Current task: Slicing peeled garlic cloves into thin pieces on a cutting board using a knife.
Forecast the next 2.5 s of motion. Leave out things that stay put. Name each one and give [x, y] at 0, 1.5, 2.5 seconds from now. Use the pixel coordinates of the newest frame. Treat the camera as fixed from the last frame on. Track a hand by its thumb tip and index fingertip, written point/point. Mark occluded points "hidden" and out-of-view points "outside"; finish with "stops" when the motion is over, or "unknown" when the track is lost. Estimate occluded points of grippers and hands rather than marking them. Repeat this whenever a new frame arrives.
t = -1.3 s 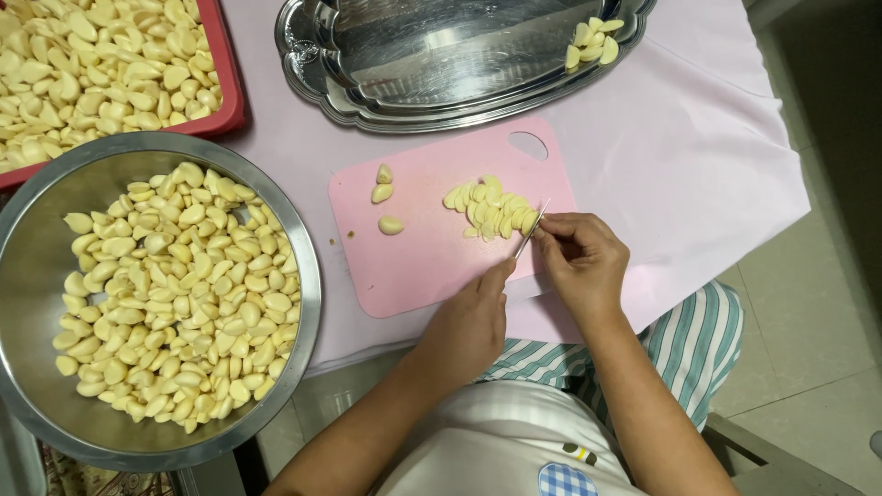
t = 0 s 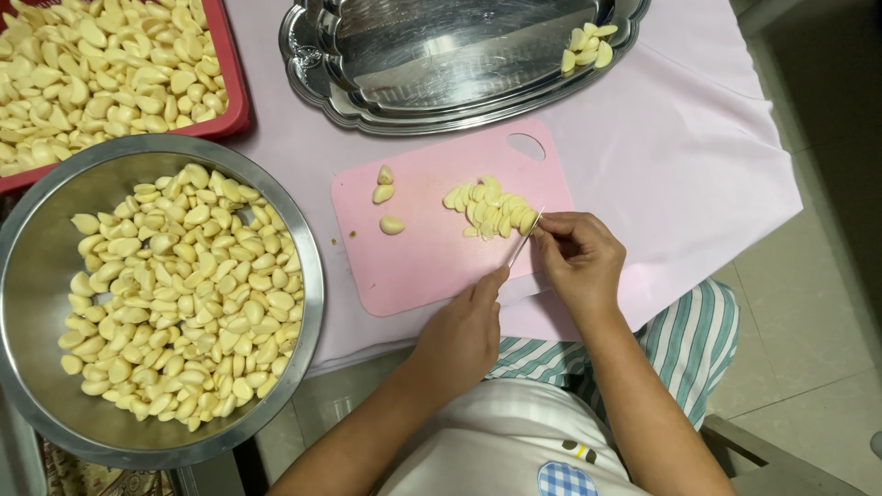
left hand: [495, 304]/[505, 269] [503, 295]/[515, 252] [498, 296]/[509, 263]

